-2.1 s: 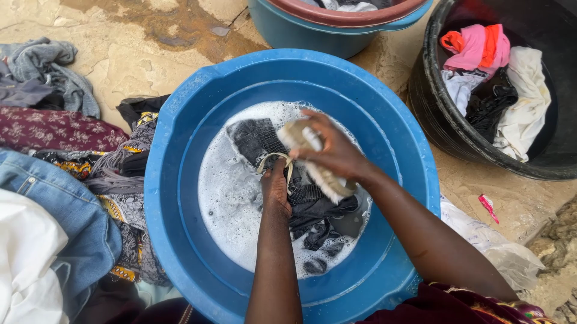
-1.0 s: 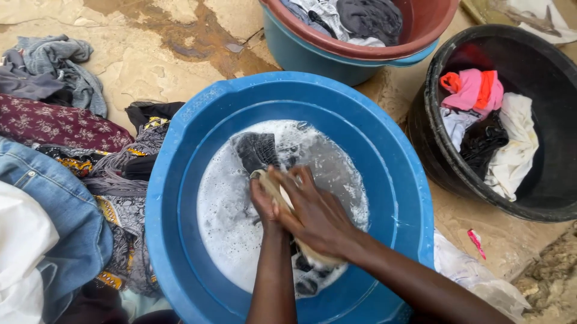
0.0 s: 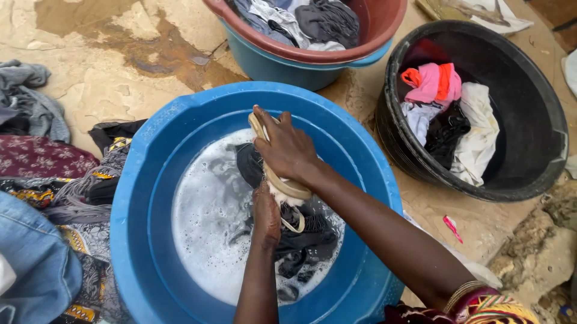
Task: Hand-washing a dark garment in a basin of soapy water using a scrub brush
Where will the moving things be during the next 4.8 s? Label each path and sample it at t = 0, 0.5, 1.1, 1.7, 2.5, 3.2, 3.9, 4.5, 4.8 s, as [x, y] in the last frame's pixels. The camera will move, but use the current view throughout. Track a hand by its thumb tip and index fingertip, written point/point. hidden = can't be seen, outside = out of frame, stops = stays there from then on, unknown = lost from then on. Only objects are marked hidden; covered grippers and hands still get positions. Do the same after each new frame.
scrub brush with white bristles: [278, 160] [294, 184] [335, 198] [309, 220] [315, 203] [312, 209] [314, 211] [320, 207] [314, 206]
dark grey drawstring garment: [290, 216] [291, 229] [285, 218] [282, 223] [288, 218] [290, 221] [293, 224] stops
left hand: [264, 187]/[279, 186] [294, 198]/[287, 179] [223, 194]/[238, 191] [248, 180]/[257, 180] [256, 183]/[259, 191] [275, 191]/[271, 189] [277, 194]/[278, 197] stops
right hand: [260, 138]/[258, 107] [275, 160]/[266, 127] [309, 192]/[308, 162] [289, 230]/[283, 184] [300, 189]/[291, 172] [292, 205]/[284, 175] [291, 207]/[278, 179] [303, 204]/[288, 179] [294, 201]/[281, 182]

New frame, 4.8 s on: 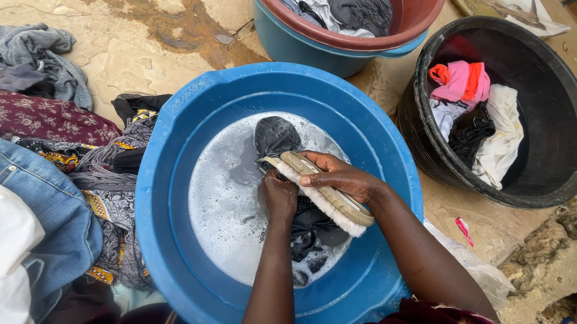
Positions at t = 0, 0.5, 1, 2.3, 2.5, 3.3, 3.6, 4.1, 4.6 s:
scrub brush with white bristles: [325, 193] [332, 187] [326, 195] [280, 188] [300, 154] [314, 230] [295, 169] [312, 150] [338, 183]
dark grey drawstring garment: [302, 207] [300, 203] [296, 205] [296, 238] [304, 209] [296, 174] [299, 221] [307, 208] [296, 199]
left hand: [286, 181]/[286, 179] [286, 172]/[282, 175] [268, 167]/[272, 166] [264, 176]/[284, 158] [286, 163]/[299, 172] [263, 156]/[290, 155] [279, 168]/[292, 165] [302, 157]/[301, 174] [238, 163]/[255, 170]
right hand: [306, 186]/[292, 167] [313, 179]/[304, 155] [311, 187]/[301, 165] [259, 182]/[243, 147] [279, 131]/[273, 101] [285, 216]/[267, 185] [271, 144]/[260, 114] [296, 125]/[290, 103] [316, 171]/[311, 143]

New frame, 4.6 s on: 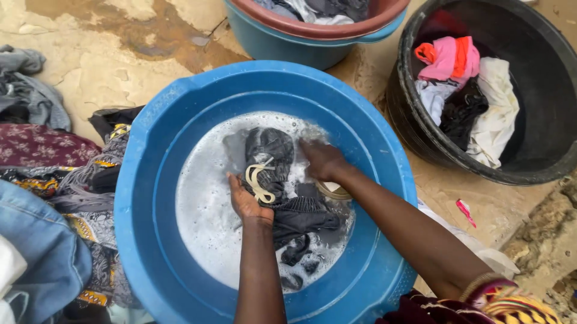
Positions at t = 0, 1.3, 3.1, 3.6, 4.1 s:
scrub brush with white bristles: [330, 180] [280, 191] [284, 240] [330, 164] [330, 180]
dark grey drawstring garment: [288, 202] [296, 241] [282, 183] [300, 201] [295, 205]
left hand: [225, 173]/[243, 177] [254, 178]/[275, 183] [239, 177]/[253, 160] [284, 176]/[275, 183] [284, 168]/[267, 178]
right hand: [307, 171]/[298, 143] [252, 170]/[243, 144] [263, 238]/[248, 213] [304, 140]/[312, 114] [304, 163]/[312, 140]

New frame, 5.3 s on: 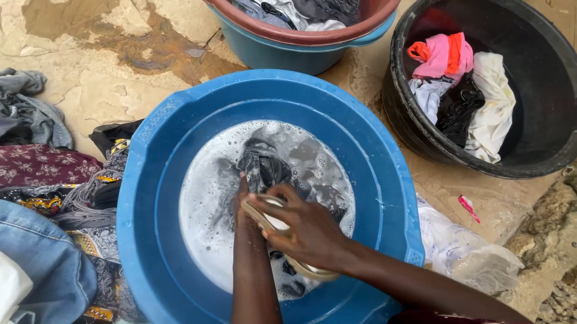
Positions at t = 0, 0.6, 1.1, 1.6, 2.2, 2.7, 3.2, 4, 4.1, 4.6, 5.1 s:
scrub brush with white bristles: [288, 236] [278, 211] [270, 226] [322, 180] [299, 214] [304, 200] [263, 226] [265, 158] [259, 160] [276, 160] [316, 185]
dark grey drawstring garment: [275, 180] [269, 174] [273, 181] [277, 205] [271, 237] [274, 215] [262, 175] [287, 229] [283, 227] [288, 229] [266, 215]
left hand: [255, 185]/[259, 186] [253, 196]/[254, 184] [261, 192]/[247, 185] [237, 164]/[243, 181] [248, 187]/[241, 187] [233, 164]/[243, 174] [232, 174]/[241, 175] [264, 177]/[276, 193] [264, 180]/[270, 192] [261, 168]/[271, 185] [206, 178]/[216, 187]
right hand: [264, 220]/[258, 180] [261, 203]/[252, 177] [255, 218]/[242, 188] [303, 179]/[306, 144] [284, 217]/[270, 176] [286, 205]/[281, 163] [249, 220]/[236, 176] [244, 146]/[243, 107] [240, 150]/[237, 112] [259, 148]/[257, 116] [293, 185]/[289, 149]

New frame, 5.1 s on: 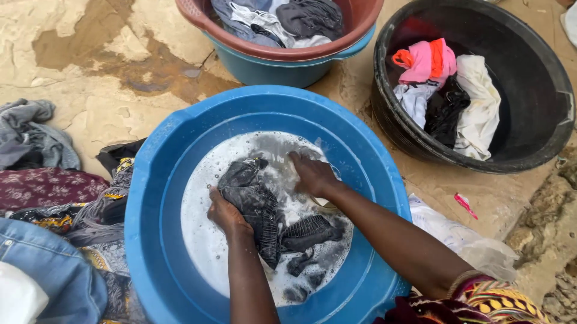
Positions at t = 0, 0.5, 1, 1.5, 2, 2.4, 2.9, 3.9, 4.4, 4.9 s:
scrub brush with white bristles: [316, 187] [322, 187] [311, 205] [302, 236] [441, 187] [352, 244] [339, 197] [333, 186] [327, 206] [330, 207]
dark grey drawstring garment: [269, 216] [287, 221] [289, 232] [267, 237] [288, 194] [262, 206] [258, 206] [273, 202] [274, 205] [265, 200]
left hand: [212, 182]/[221, 191] [292, 210]/[295, 214] [262, 198]/[266, 208] [255, 199]/[250, 211] [163, 165]/[171, 162] [176, 206]/[189, 196] [177, 194]/[188, 194] [259, 183]/[244, 182] [252, 180]/[256, 183] [204, 179]/[204, 175]
right hand: [294, 188]/[289, 154] [305, 176]/[310, 148] [288, 196]/[291, 175] [294, 252]/[273, 210] [454, 203]/[433, 155] [328, 255]/[315, 227] [316, 201]/[318, 160] [317, 185]/[321, 157] [306, 202]/[317, 173] [307, 206]/[319, 177]

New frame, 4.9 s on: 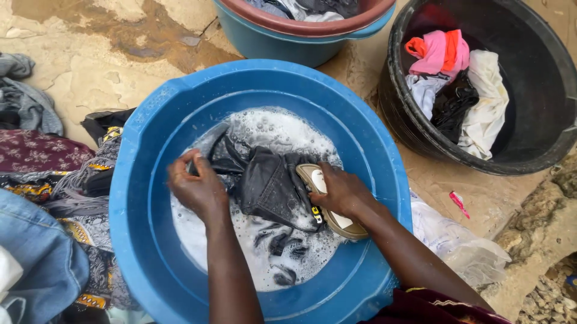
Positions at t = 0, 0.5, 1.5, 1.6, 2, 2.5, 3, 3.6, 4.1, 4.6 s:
scrub brush with white bristles: [332, 201] [332, 204] [330, 201] [329, 200] [332, 200] [329, 200] [268, 176] [270, 171] [322, 168] [348, 221]
dark grey drawstring garment: [266, 187] [268, 188] [263, 186] [264, 184] [276, 185] [265, 185] [275, 195] [280, 218] [265, 179] [268, 188]
left hand: [202, 159]/[202, 155] [233, 168]/[212, 177] [225, 161]/[186, 171] [238, 160]/[199, 176] [276, 167]/[253, 164] [230, 160]/[235, 158] [244, 161]/[253, 167] [250, 155]/[255, 166] [240, 150]/[209, 149] [291, 225]/[247, 213]
right hand: [309, 197]/[323, 168] [307, 197]/[322, 170] [305, 197]/[320, 170] [305, 196]/[320, 170] [308, 194]/[323, 171] [308, 191]/[317, 159] [256, 173]/[251, 143] [260, 166]/[258, 133] [304, 161]/[314, 132] [337, 218]/[336, 180]

